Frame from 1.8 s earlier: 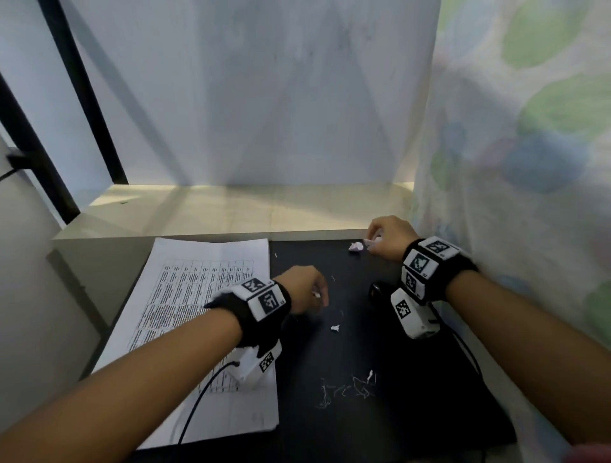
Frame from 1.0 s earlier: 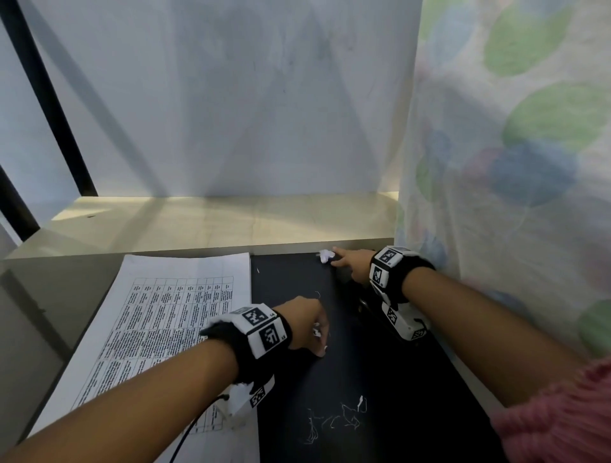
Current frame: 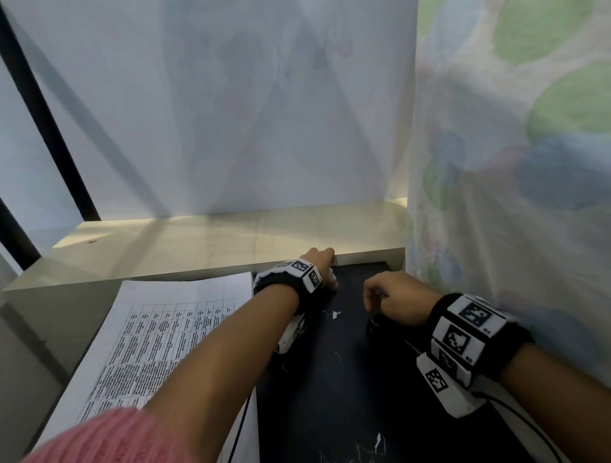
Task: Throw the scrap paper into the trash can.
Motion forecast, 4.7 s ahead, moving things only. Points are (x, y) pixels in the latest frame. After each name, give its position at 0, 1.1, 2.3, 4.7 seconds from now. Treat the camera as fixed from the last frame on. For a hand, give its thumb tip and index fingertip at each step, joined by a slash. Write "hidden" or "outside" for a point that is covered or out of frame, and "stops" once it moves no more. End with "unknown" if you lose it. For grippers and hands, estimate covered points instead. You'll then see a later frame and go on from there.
crumpled white paper scrap: (332, 277) (339, 322) hidden hidden
left hand: (338, 284)/(329, 262) (338, 317)/(331, 307) outside outside
right hand: (386, 300)/(369, 311) (389, 309)/(372, 323) outside outside

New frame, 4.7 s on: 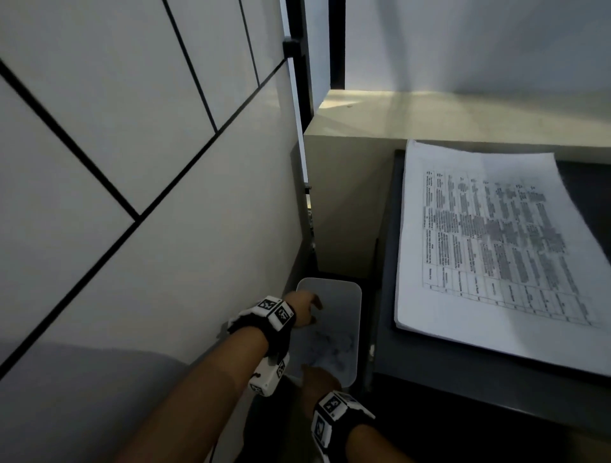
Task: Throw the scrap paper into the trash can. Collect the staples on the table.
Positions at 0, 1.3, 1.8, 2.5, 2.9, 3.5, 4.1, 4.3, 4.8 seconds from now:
left hand: (314, 317)/(318, 303) outside outside/(568, 175) outside outside outside outside outside outside
right hand: (306, 382)/(304, 371) outside outside outside outside outside outside outside outside

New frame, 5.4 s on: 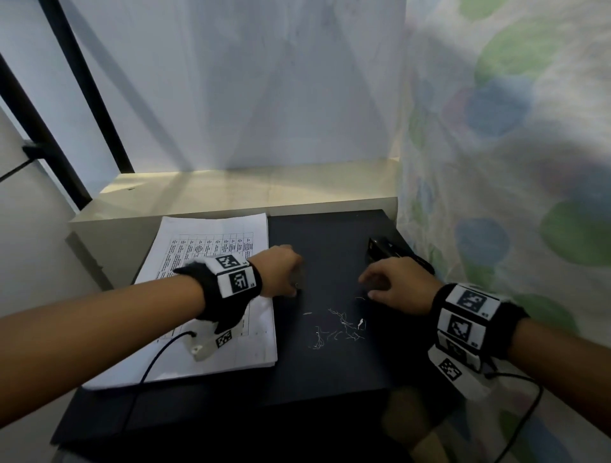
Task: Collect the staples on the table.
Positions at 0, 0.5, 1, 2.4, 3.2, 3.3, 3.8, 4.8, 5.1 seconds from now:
bunch of loose metal staples: (339, 329) (337, 331) (336, 326) (340, 326) (348, 322) (349, 322) (368, 321) stops
left hand: (296, 291)/(295, 276) (309, 339)/(313, 325) (330, 327)/(330, 324) (303, 323)/(305, 293) (319, 323)/(320, 299) (324, 328)/(324, 299) (358, 319)/(360, 302) (362, 314)/(365, 313) (360, 317)/(367, 311)
right hand: (366, 292)/(357, 280) (359, 335)/(338, 315) (341, 324)/(337, 327) (343, 323)/(333, 319) (348, 313)/(342, 314) (353, 300)/(350, 300) (381, 298)/(379, 298) (392, 296)/(389, 295) (392, 295)/(387, 294)

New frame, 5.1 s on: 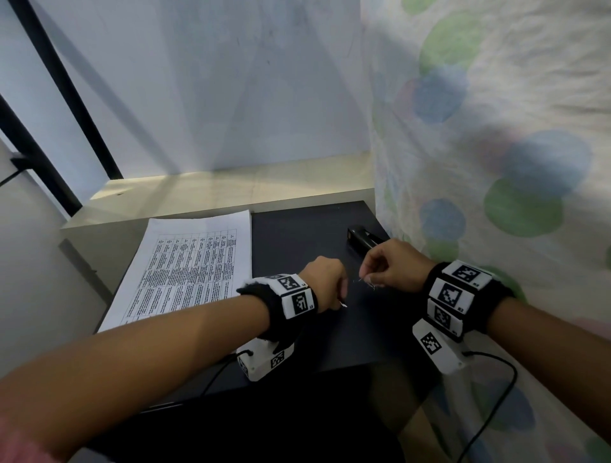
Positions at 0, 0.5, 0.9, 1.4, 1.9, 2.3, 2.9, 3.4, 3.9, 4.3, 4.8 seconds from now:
bunch of loose metal staples: (343, 304) (333, 301) (330, 297) (333, 296) (337, 296) (337, 298) stops
left hand: (336, 302)/(343, 296) (333, 296)/(333, 284) (318, 275)/(319, 266) (320, 281)/(330, 276) (329, 300)/(334, 290) (329, 297)/(331, 295) (329, 292)/(333, 286) (327, 290)/(332, 289) (325, 300)/(329, 290) (328, 295)/(330, 293) (334, 290)/(328, 287)
right hand: (365, 279)/(359, 279) (365, 279)/(361, 278) (356, 281)/(352, 280) (350, 286)/(346, 286) (352, 291)/(344, 291) (350, 292)/(344, 292) (353, 292)/(344, 292) (353, 290)/(346, 294) (347, 303)/(341, 293) (344, 297)/(342, 295) (345, 291)/(339, 296)

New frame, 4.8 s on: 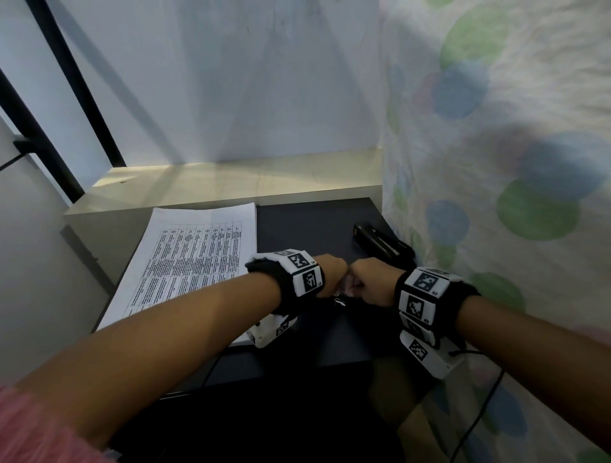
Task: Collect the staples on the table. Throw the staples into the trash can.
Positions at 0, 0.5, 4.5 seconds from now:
left hand: (340, 285)/(333, 283) (328, 271)/(317, 275) (51, 359)/(62, 353)
right hand: (351, 287)/(344, 292) (358, 271)/(359, 277) (41, 395)/(77, 362)

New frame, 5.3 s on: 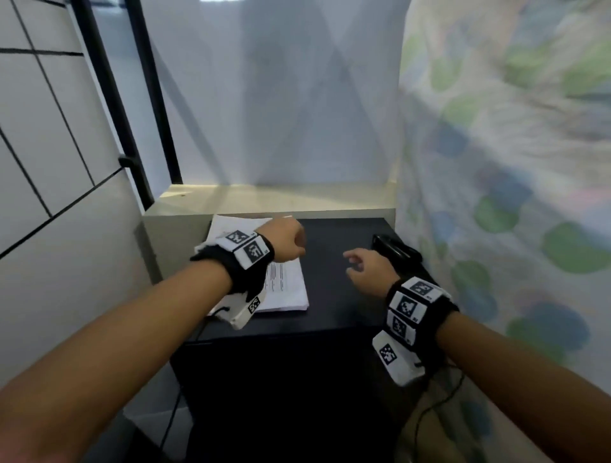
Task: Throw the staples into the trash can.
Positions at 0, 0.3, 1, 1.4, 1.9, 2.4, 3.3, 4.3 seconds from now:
bunch of loose metal staples: hidden (366, 283) (366, 283) (366, 284) (365, 284) (360, 277) (371, 281) (390, 266)
left hand: (304, 246)/(302, 243) (344, 283)/(335, 263) (354, 279)/(348, 275) (344, 277)/(335, 278) (360, 296)/(346, 278) (345, 292)/(335, 278) (346, 292)/(334, 278) (365, 280)/(363, 273)
right hand: (346, 270)/(342, 256) (379, 302)/(387, 282) (365, 278)/(364, 262) (362, 286)/(354, 273) (374, 291)/(365, 278) (361, 286)/(356, 278) (366, 276)/(360, 278) (383, 262)/(382, 263)

